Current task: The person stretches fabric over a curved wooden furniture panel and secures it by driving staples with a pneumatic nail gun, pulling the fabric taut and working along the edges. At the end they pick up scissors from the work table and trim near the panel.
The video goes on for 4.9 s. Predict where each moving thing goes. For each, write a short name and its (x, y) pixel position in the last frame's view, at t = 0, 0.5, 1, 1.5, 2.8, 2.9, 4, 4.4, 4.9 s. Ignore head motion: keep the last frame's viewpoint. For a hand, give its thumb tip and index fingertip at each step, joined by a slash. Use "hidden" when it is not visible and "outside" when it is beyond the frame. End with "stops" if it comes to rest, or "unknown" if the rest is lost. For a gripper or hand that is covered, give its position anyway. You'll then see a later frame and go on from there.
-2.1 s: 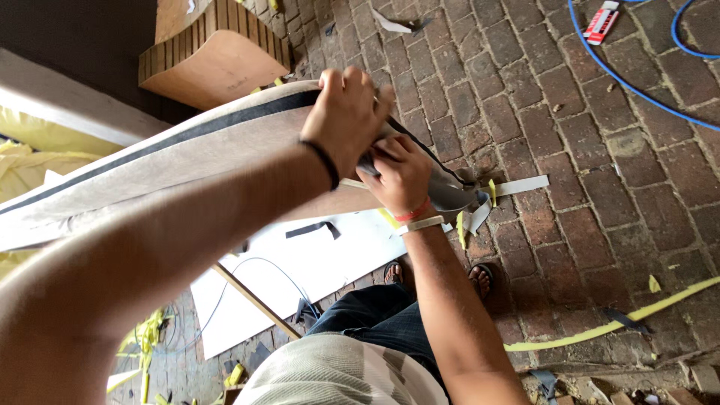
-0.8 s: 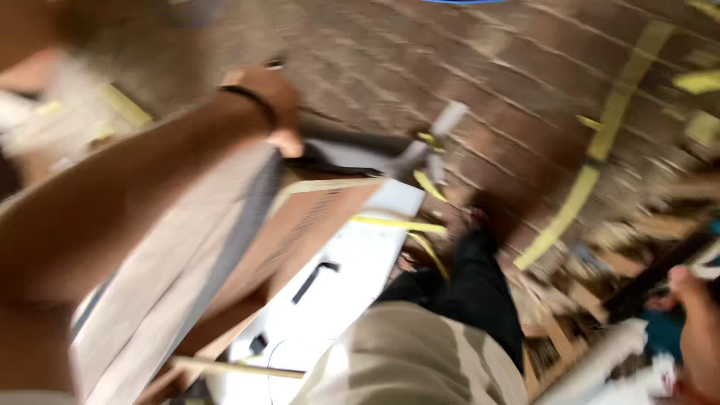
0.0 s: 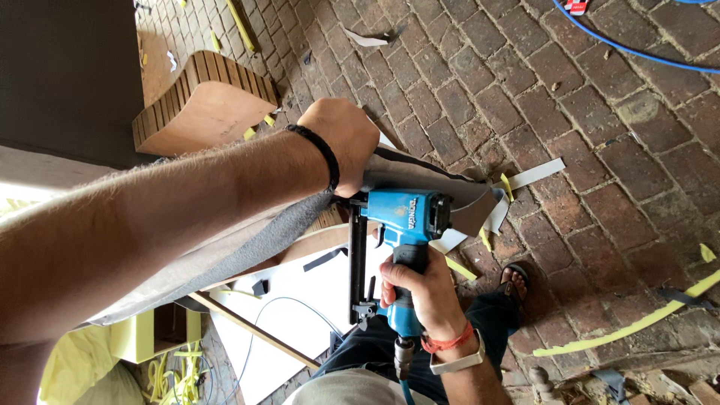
beige upholstered wooden panel with black stripe: (242, 242) (244, 247) (254, 243) (242, 223) (245, 215) (247, 215) (239, 230) (280, 204) (292, 217)
blue pneumatic staple gun: (396, 242) (396, 237) (412, 230) (423, 225) (462, 205) (475, 204) (574, 77) outside (453, 38)
left hand: (339, 180)/(342, 161) (345, 179)/(347, 158) (353, 181)/(349, 157) (377, 235)/(384, 234) (379, 265)/(380, 251) (376, 267)/(379, 251) (423, 263)/(425, 252) (410, 223)/(409, 215) (410, 222)/(408, 218)
right hand: (387, 267)/(381, 260) (383, 259)/(381, 255) (397, 254)/(393, 253) (407, 241)/(408, 238) (461, 231)/(460, 230) (473, 227)/(471, 226) (553, 115)/(567, 117) (507, 30)/(514, 20) (479, 62)/(478, 52)

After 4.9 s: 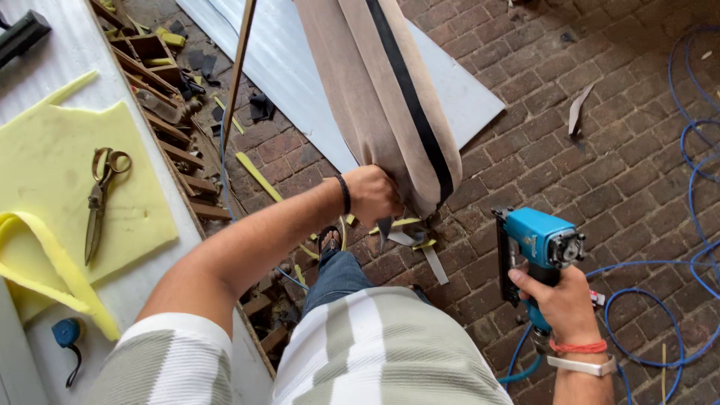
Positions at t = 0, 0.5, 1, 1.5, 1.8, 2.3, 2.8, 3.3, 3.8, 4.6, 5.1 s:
beige upholstered wooden panel with black stripe: (377, 96) (340, 31) (327, 25) (328, 41) (342, 62) (343, 31) outside outside outside outside outside
blue pneumatic staple gun: (538, 259) (524, 208) (475, 193) (467, 173) (428, 140) (428, 138) (559, 35) (623, 10) (646, 30) outside outside
left hand: (378, 213)/(381, 211) (380, 224)/(376, 223) (364, 234)/(368, 231) (349, 198)/(354, 192) (350, 151)/(366, 155) (355, 157)/(376, 147) (474, 63)/(476, 59) (533, 61)/(541, 54) (531, 84)/(532, 84) (565, 100)/(556, 111) (353, 20)/(354, 30)
right hand: (514, 276)/(523, 274) (496, 225)/(507, 228) (449, 206)/(461, 217) (416, 216)/(463, 181) (381, 214)/(457, 124) (400, 203)/(455, 121) (530, 113)/(577, 18) (605, 90)/outside (628, 100)/(645, 41) outside outside

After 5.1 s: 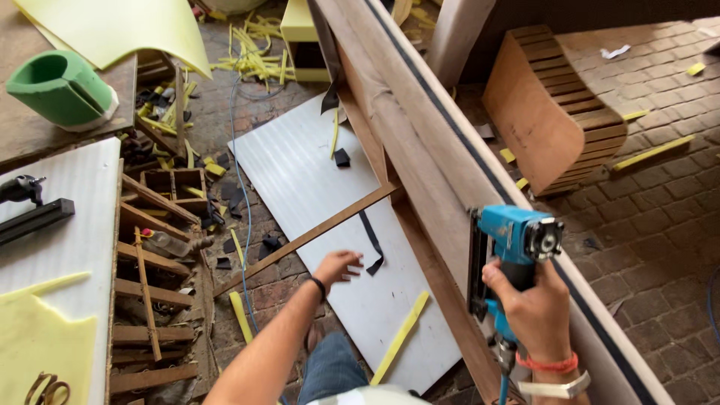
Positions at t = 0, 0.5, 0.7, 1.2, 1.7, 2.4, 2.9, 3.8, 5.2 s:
beige upholstered wooden panel with black stripe: (450, 180) (444, 157) (422, 159) (423, 209) (436, 179) (421, 143) (420, 152) (386, 162) hidden
blue pneumatic staple gun: (512, 259) (423, 187) (411, 194) (397, 202) (408, 180) (429, 213) (428, 214) (453, 238) hidden
long wooden stick: (306, 237) (383, 213) (384, 223) (339, 241) (291, 196) (301, 161) (310, 134) (296, 144) (277, 177)
left hand: (363, 255)/(364, 258) (377, 219)/(378, 215) (381, 223)/(382, 209) (390, 232)/(395, 225) (338, 156)/(336, 157) (360, 89)/(364, 109) (360, 37)/(363, 59) (316, 69)/(325, 82) (319, 172)/(320, 174)
right hand: (489, 269)/(499, 259) (410, 196)/(422, 186) (398, 210)/(411, 201) (383, 218)/(400, 218) (396, 196)/(417, 180) (420, 224)/(436, 218) (421, 226)/(434, 219) (444, 249)/(456, 239) unknown

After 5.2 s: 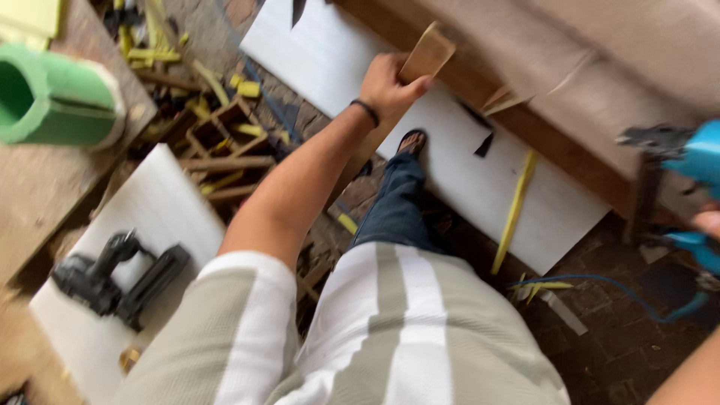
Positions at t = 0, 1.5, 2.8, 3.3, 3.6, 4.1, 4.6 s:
beige upholstered wooden panel with black stripe: hidden (583, 129) (583, 129) (583, 129) (583, 129) (583, 129) (609, 144)
blue pneumatic staple gun: hidden (558, 348) outside outside outside outside (691, 298)
long wooden stick: (382, 129) (369, 159) hidden (370, 173) stops
left hand: (432, 82)/(422, 77) (410, 105)/(409, 92) outside unknown

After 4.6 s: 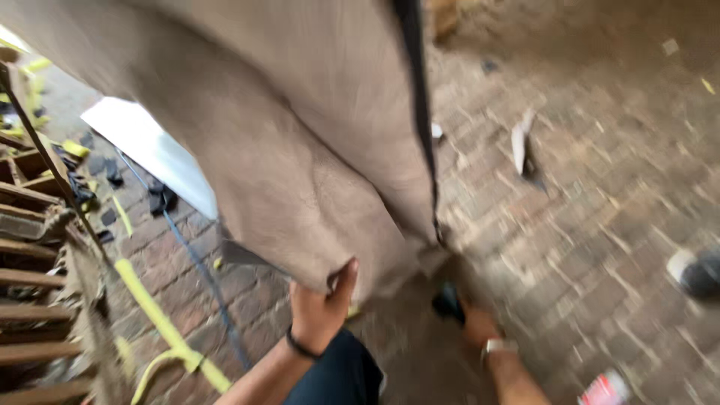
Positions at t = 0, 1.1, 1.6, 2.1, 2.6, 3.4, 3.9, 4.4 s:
beige upholstered wooden panel with black stripe: (281, 124) outside outside outside outside (253, 14) (249, 16) (248, 18)
blue pneumatic staple gun: (450, 301) hidden hidden hidden hidden (401, 332) stops
left hand: (351, 265)/(347, 263) (321, 74)/(348, 58) (313, 52)/(341, 47) (350, 111)/(333, 116) (356, 159)/(357, 154) (367, 153)/(320, 115) (349, 181)/(333, 172) (376, 170)/(349, 181)
right hand: (455, 321)/(453, 276) (430, 147)/(438, 119) (401, 151)/(402, 134) (368, 153)/(393, 144) (391, 148)/(417, 161) (379, 169)/(400, 158) (402, 172)/(411, 152) (390, 159)/(417, 154)

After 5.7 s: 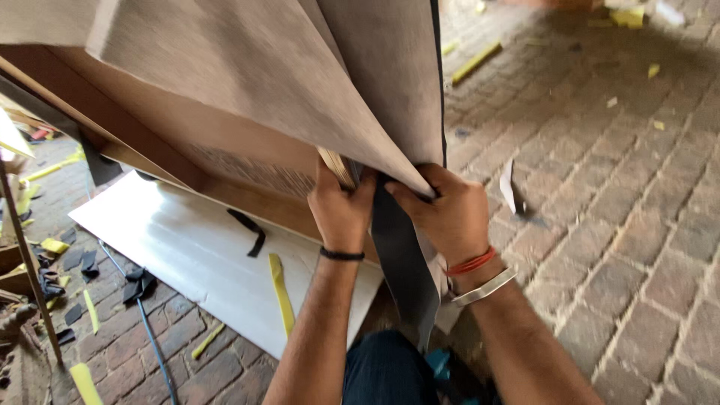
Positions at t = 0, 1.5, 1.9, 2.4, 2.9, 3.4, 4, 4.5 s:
beige upholstered wooden panel with black stripe: (248, 113) (244, 107) (246, 99) (262, 98) (258, 102) (234, 83) (221, 47) (210, 45)
blue pneumatic staple gun: (450, 373) (311, 292) (467, 231) (431, 237) (417, 244) (416, 235) (400, 222) (393, 222)
left hand: (369, 166)/(330, 143) (368, 268)/(346, 236) (392, 168)/(360, 144) (391, 176)/(357, 156) (380, 182)/(357, 161) (336, 179)/(319, 146) (379, 110)/(378, 106) (391, 100)/(392, 96)
right hand: (405, 193)/(418, 181) (322, 320)/(302, 299) (444, 246)/(434, 212) (415, 238)/(411, 212) (401, 232)/(392, 215) (397, 225)/(387, 214) (390, 217)/(378, 204) (375, 217)/(366, 198)

